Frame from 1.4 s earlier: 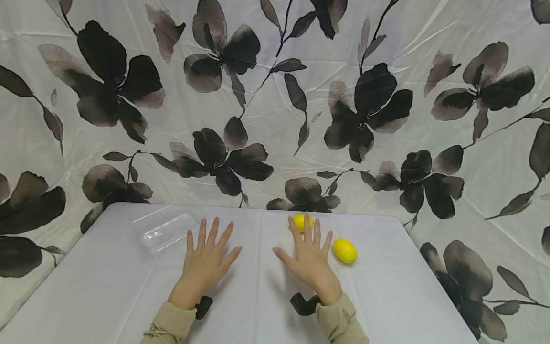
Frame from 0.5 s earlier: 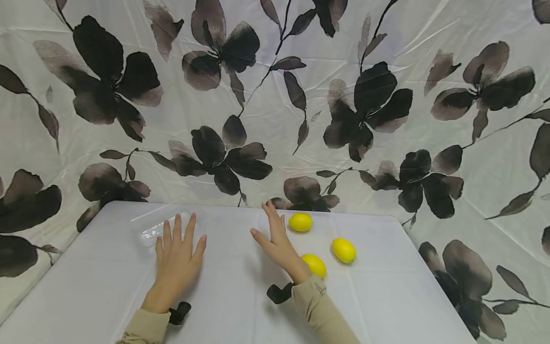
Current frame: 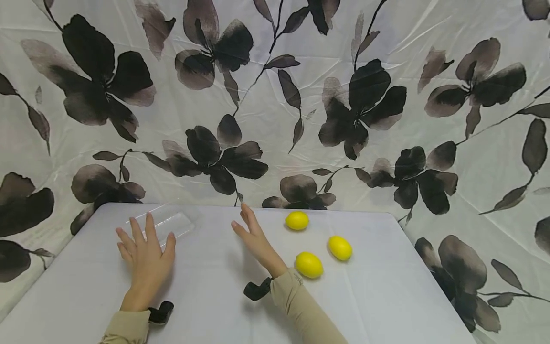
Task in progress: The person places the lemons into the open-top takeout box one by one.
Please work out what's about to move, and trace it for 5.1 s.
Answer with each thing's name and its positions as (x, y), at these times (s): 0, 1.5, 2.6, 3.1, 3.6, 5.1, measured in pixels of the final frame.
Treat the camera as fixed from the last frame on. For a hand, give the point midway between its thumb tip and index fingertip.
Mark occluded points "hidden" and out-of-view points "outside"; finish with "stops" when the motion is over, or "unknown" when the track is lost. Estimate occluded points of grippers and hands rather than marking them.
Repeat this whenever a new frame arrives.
clear plastic takeout box: (163, 226) (163, 226) (163, 227) (163, 227) (167, 227) (197, 233)
left hand: (153, 223) (123, 241) (126, 239) (126, 239) (130, 238) (157, 234)
right hand: (231, 211) (208, 211) (198, 212) (197, 213) (200, 215) (226, 231)

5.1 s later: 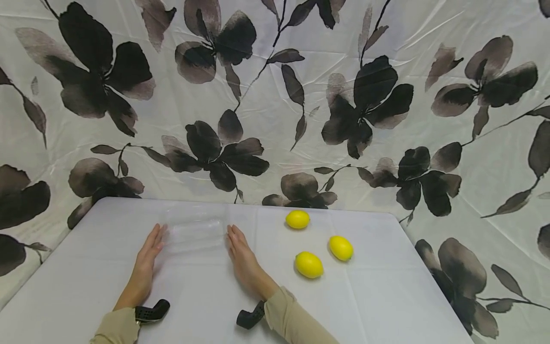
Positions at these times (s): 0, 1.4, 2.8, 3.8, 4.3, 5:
clear plastic takeout box: (196, 232) (224, 242) (238, 265) (245, 272) (248, 266) (254, 261)
left hand: (155, 231) (191, 226) (212, 229) (220, 229) (226, 237) (227, 233)
right hand: (226, 229) (245, 259) (256, 265) (264, 266) (267, 263) (271, 258)

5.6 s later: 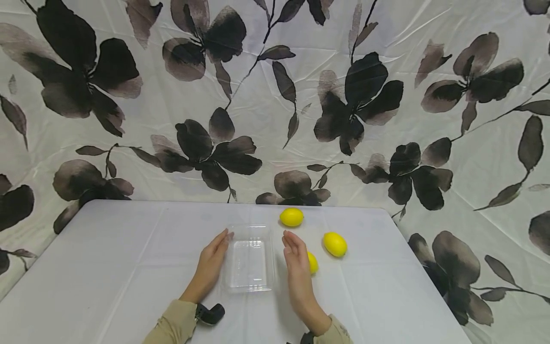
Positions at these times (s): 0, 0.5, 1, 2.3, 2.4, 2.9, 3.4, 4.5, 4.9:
yellow lemon: (311, 263) (311, 263) (311, 263) (302, 263) (302, 264) (302, 264) (303, 265) (294, 246) (284, 236)
left hand: (221, 232) (218, 231) (217, 235) (232, 263) stops
right hand: (279, 238) (305, 227) (300, 238) (290, 254) (288, 255) (286, 260) (288, 261) (282, 241) (272, 232)

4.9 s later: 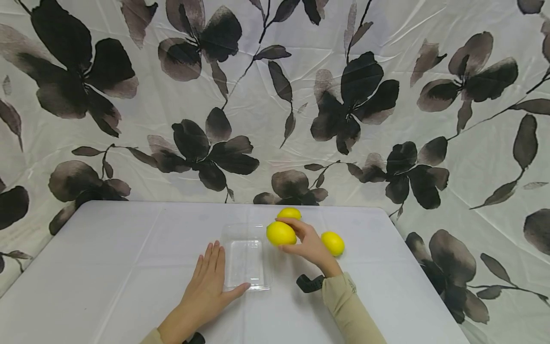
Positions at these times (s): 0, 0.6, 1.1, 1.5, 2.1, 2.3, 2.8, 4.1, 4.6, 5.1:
yellow lemon: (281, 234) (259, 223) (245, 235) (240, 243) (239, 241) (239, 243) (241, 241) stops
right hand: (270, 231) (248, 221) (235, 234) (229, 242) (232, 237) (233, 236) (236, 235) (242, 238) (247, 238) (262, 225)

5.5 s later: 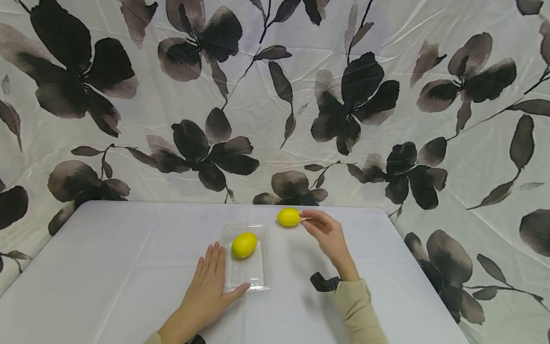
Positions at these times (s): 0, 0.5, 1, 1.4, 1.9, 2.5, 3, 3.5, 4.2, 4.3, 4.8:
yellow lemon: (332, 244) (332, 244) (332, 244) (331, 244) (330, 244) (327, 245) (326, 244) (324, 242) (311, 237) (309, 236) (295, 235)
right hand: (295, 217) (327, 220) (331, 235) (326, 244) (319, 243) (314, 244) (314, 243) (312, 239) (299, 235) (297, 234) (284, 233)

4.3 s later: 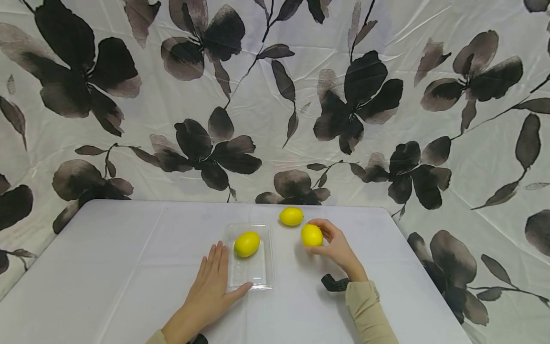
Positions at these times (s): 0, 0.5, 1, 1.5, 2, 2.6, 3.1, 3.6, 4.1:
yellow lemon: (312, 236) (298, 235) (276, 245) (265, 250) (259, 252) (257, 258) stops
right hand: (300, 234) (286, 232) (263, 242) (250, 249) (246, 252) (243, 259) (240, 263) (238, 261) (240, 255)

